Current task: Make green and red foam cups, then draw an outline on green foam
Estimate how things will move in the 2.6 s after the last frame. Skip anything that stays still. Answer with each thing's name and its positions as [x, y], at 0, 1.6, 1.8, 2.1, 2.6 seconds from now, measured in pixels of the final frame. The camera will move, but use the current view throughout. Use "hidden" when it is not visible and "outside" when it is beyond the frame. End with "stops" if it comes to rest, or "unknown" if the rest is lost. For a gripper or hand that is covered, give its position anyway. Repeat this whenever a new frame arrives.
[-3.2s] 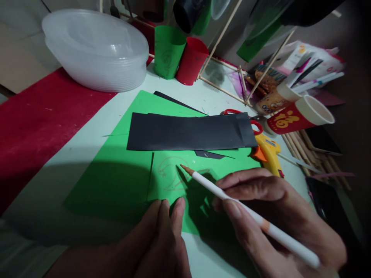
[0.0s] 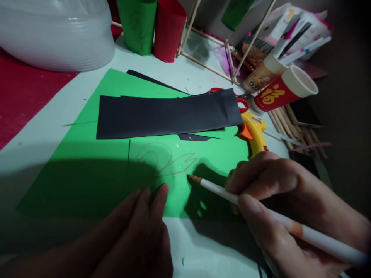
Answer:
white marker pen with orange tip: hidden [276, 219] [253, 220] [248, 220] [249, 228]

